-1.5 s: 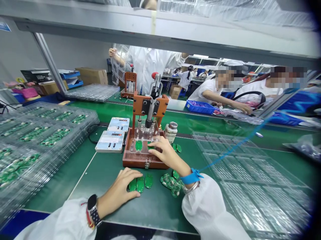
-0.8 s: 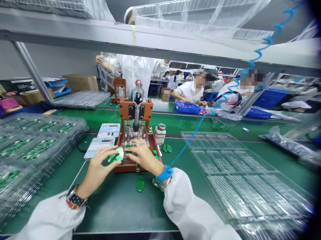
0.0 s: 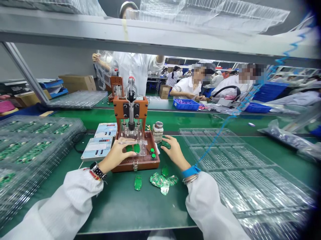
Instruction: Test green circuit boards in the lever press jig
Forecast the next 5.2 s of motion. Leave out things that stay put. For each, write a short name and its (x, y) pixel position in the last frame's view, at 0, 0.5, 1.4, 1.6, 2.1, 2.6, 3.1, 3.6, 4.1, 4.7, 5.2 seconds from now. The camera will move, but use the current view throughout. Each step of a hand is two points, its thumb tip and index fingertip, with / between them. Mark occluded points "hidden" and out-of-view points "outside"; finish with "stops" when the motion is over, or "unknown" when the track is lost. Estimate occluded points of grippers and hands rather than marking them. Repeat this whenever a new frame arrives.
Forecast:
red-handled press lever: (131, 79) (131, 79) (131, 79) (131, 79) (133, 97) (134, 118) (136, 113) stops
left hand: (136, 152)/(136, 144) (126, 151)/(127, 145) (127, 154)/(127, 142) (119, 147)/(121, 139) (107, 140)/(109, 136) (107, 153)/(112, 134) (104, 151)/(108, 133) (97, 153)/(106, 135) (98, 152)/(107, 135) (132, 196)/(143, 178) (143, 193)/(147, 171)
right hand: (160, 146)/(159, 141) (135, 152)/(133, 145) (136, 154)/(134, 148) (144, 142)/(143, 137) unknown

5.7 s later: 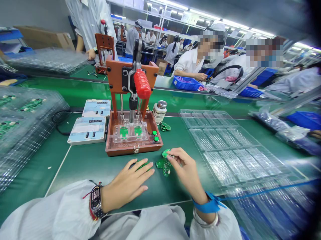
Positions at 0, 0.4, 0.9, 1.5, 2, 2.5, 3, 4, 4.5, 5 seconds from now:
red-handled press lever: (142, 84) (142, 84) (142, 84) (142, 84) (142, 84) (142, 84) (140, 84) (133, 23) stops
green circuit board: hidden hidden hidden (137, 172) (137, 171) (137, 170) (139, 168) (137, 171) (138, 171) (124, 173)
green circuit board: (144, 166) (144, 166) (144, 167) (144, 167) (145, 169) (144, 167) (144, 166) (145, 169) (145, 168) (133, 168)
green circuit board: (166, 168) (153, 163) (154, 169) (158, 172) (155, 166) stops
left hand: (147, 187)/(156, 172) (143, 187)/(152, 173) (141, 187)/(151, 174) (141, 187)/(150, 171) (140, 183)/(149, 165) (143, 180)/(145, 159) (146, 174)/(147, 159) (143, 174)/(148, 163) (143, 173)/(149, 165) (130, 176)/(133, 173)
right hand: (168, 157)/(164, 155) (154, 166)/(149, 159) (160, 169)/(154, 164) (161, 177)/(158, 167) (155, 173)/(154, 165) (154, 121)/(156, 82) (134, 83)/(122, 48) (139, 135)/(136, 122) (137, 131)/(131, 128) (132, 139)/(128, 130)

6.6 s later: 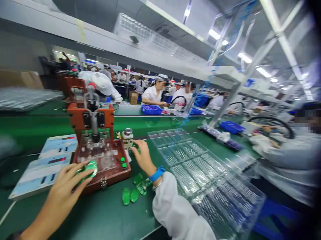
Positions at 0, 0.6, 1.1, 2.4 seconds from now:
green circuit board: (82, 173) (92, 169) (90, 166) (88, 166)
green circuit board: (91, 169) (100, 165) (103, 163) (105, 161)
left hand: (87, 181)/(92, 173) (99, 166)/(103, 160) (95, 169)/(96, 159) (90, 171)/(90, 158)
right hand: (131, 148)/(131, 142) (134, 152)/(133, 148) (121, 156)/(119, 150) (102, 168)/(99, 161)

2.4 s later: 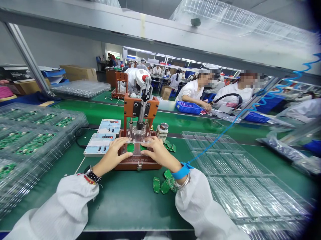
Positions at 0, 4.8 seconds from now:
left hand: (132, 152)/(132, 141) (100, 139)/(98, 126)
right hand: (140, 153)/(138, 146) (174, 111)/(162, 112)

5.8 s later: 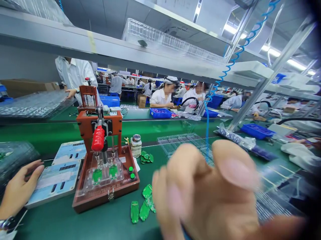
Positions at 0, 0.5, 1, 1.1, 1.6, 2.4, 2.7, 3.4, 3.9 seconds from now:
red-handled press lever: (98, 139) (98, 139) (98, 139) (98, 139) (98, 139) (98, 139) (99, 140) (104, 94) (104, 94)
stack of green circuit boards: (146, 157) (145, 157) (146, 158) (147, 158) (144, 158) hidden hidden (133, 162) (133, 162)

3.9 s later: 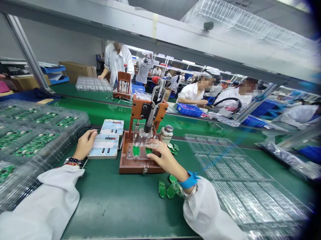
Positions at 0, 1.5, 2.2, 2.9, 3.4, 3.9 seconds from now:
stack of green circuit boards: (173, 148) (172, 148) (177, 146) (180, 145) stops
right hand: (146, 155)/(144, 147) (167, 152)/(169, 144) (172, 145)/(172, 144) (175, 142)/(174, 142) (178, 147)/(174, 143) (177, 144)/(176, 142)

